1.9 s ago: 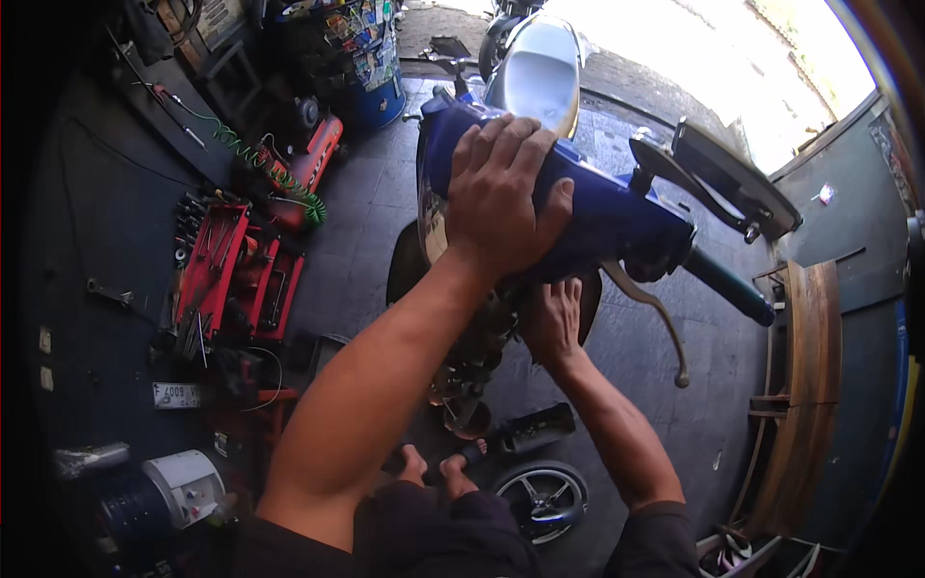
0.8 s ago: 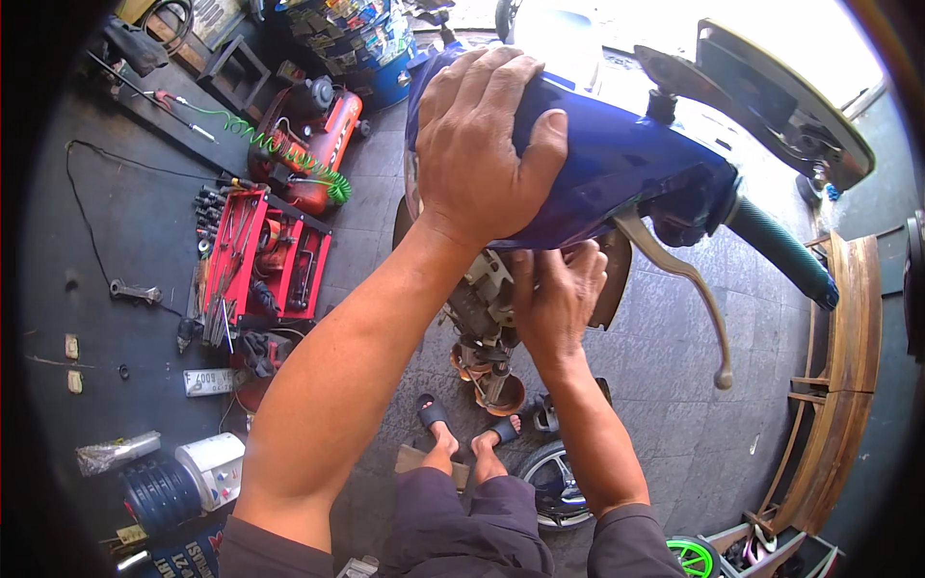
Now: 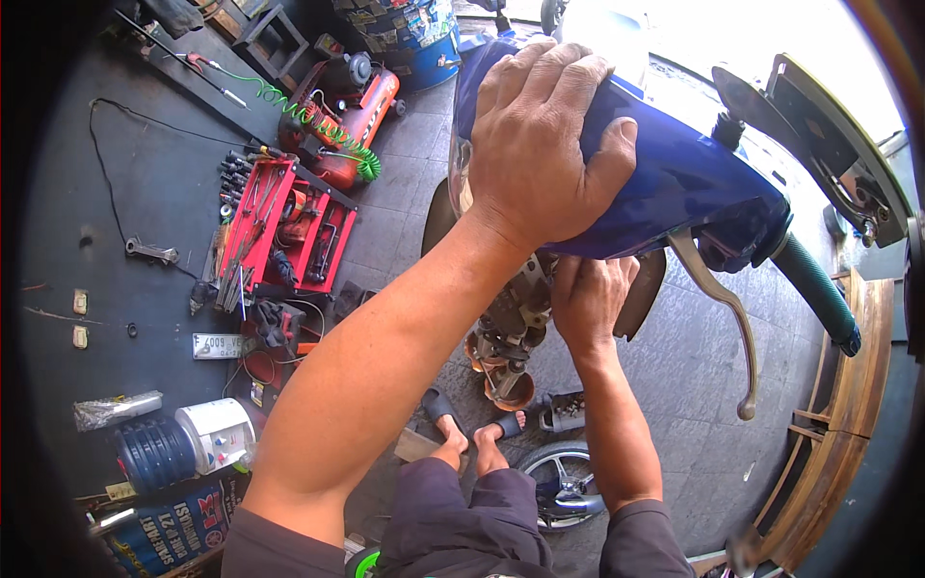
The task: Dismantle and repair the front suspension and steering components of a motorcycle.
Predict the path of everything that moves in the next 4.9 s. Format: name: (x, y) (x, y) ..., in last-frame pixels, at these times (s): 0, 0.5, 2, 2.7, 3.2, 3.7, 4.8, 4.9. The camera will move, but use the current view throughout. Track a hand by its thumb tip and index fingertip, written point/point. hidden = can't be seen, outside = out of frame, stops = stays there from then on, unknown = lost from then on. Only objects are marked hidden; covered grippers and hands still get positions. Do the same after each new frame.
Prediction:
metal socket wrench: hidden hidden hidden (558, 268) (587, 272) hidden hidden hidden
right hand: (567, 248)/(580, 228) (594, 250)/(597, 250) (565, 253)/(557, 225) (581, 254)/(589, 237) (633, 242)/(610, 238) (586, 252)/(592, 258) (573, 258)/(576, 249) (579, 265)/(577, 254)

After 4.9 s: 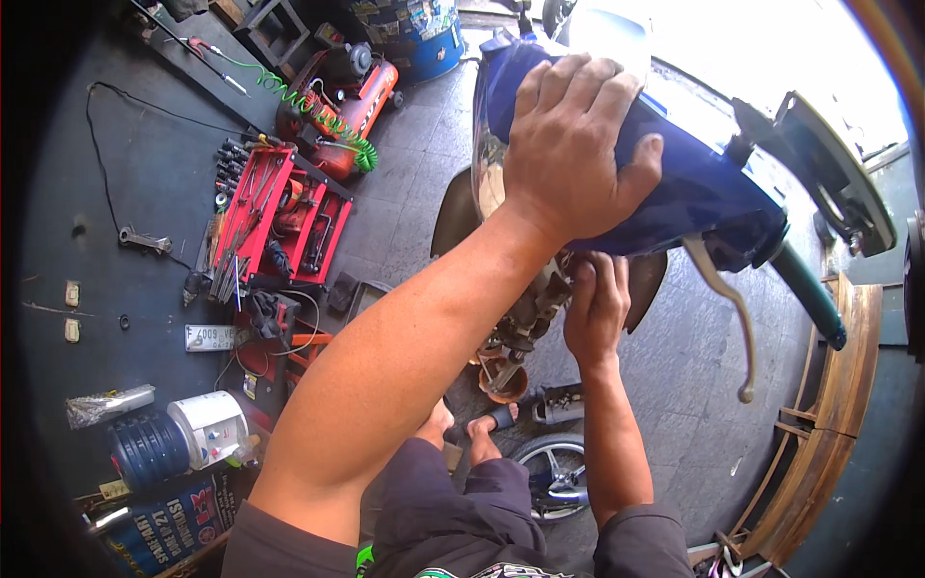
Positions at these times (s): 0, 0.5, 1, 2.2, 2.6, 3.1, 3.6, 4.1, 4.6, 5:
right hand: (590, 262)/(587, 252) (631, 257)/(608, 252) (615, 224)/(598, 236) (594, 254)/(600, 248) (601, 262)/(594, 254) (619, 229)/(593, 248) (574, 264)/(564, 241) (585, 257)/(582, 241) (582, 250)/(588, 249) (632, 249)/(607, 242)

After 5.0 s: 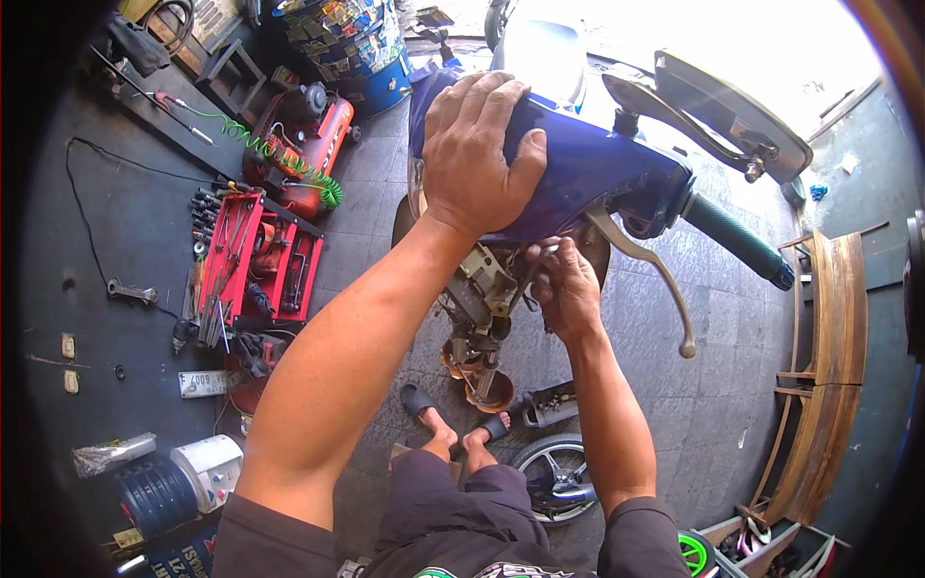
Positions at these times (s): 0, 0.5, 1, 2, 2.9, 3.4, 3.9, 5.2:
metal socket wrench: (529, 276) (517, 293) hidden hidden (535, 281) (540, 284) (547, 300) (526, 297)
left hand: (537, 133)/(523, 83) (538, 137)/(521, 87) (542, 138)/(523, 86) (542, 128)/(528, 80) (546, 134)/(530, 84) (558, 139)/(538, 83) (538, 135)/(523, 82) (536, 135)/(523, 86)
right hand: (571, 239)/(547, 237) (515, 245)/(522, 244) (522, 270)/(513, 247) (507, 262)/(505, 268) (585, 255)/(558, 248) (598, 229)/(568, 231) (600, 247)/(578, 262) (539, 253)/(534, 234)

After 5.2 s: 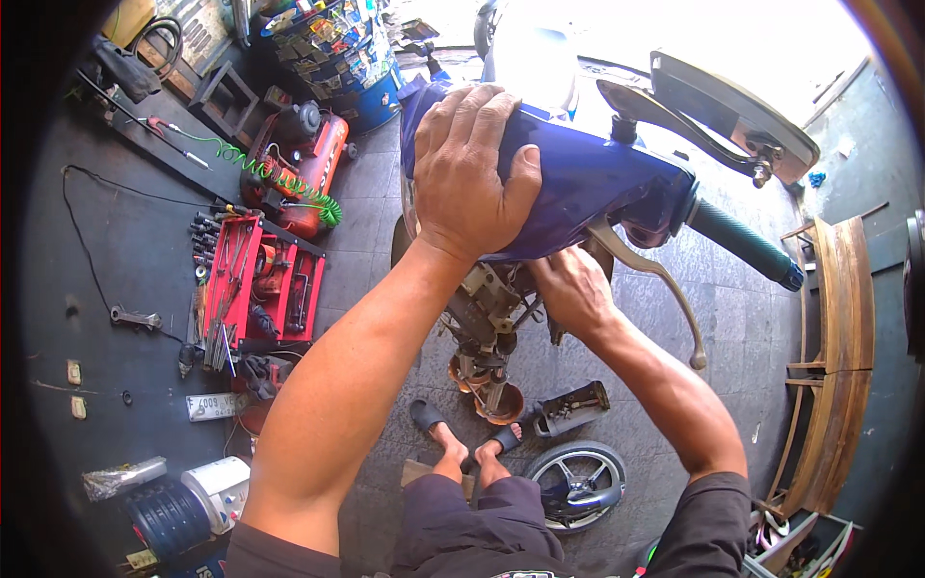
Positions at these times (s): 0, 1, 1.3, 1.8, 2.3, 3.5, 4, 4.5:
metal socket wrench: (529, 311) (521, 297) (534, 288) (524, 306) hidden (547, 270) (539, 283) (533, 289)
left hand: (527, 146)/(511, 94) (518, 146)/(503, 96) (522, 149)/(507, 96) (524, 146)/(509, 93) (529, 147)/(511, 92) (550, 125)/(518, 69) unknown
right hand: (539, 265)/(533, 245) (535, 281)/(523, 263) (573, 249)/(541, 253) (535, 251)/(545, 259) (534, 278)/(518, 248) (589, 257)/(560, 246) (575, 223)/(558, 242) (530, 243)/(529, 261)

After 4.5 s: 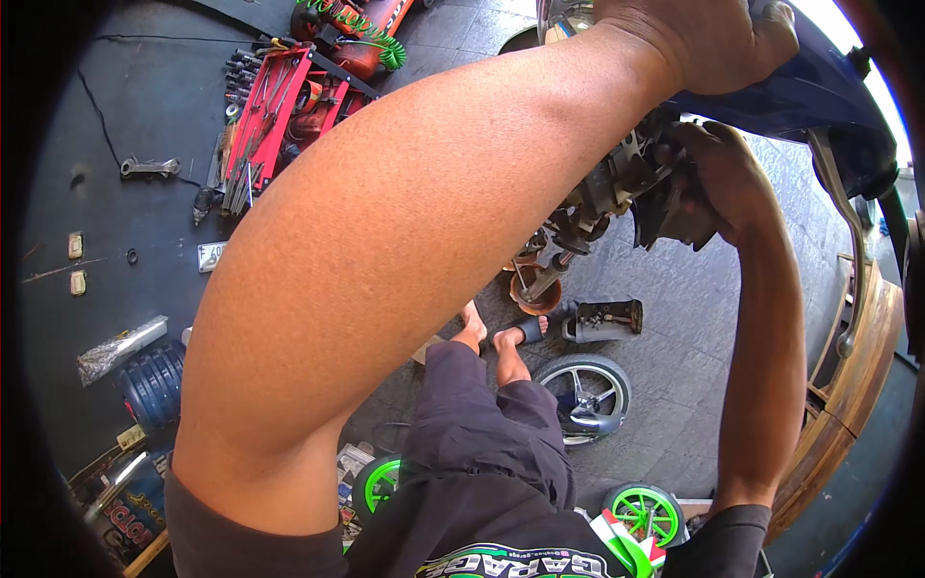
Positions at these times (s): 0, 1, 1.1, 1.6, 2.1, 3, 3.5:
right hand: (672, 122)/(661, 142) (658, 129)/(656, 98) (684, 146)/(670, 112) (717, 161)/(695, 140) (676, 118)/(652, 131) (645, 140)/(629, 145) (727, 161)/(694, 145)

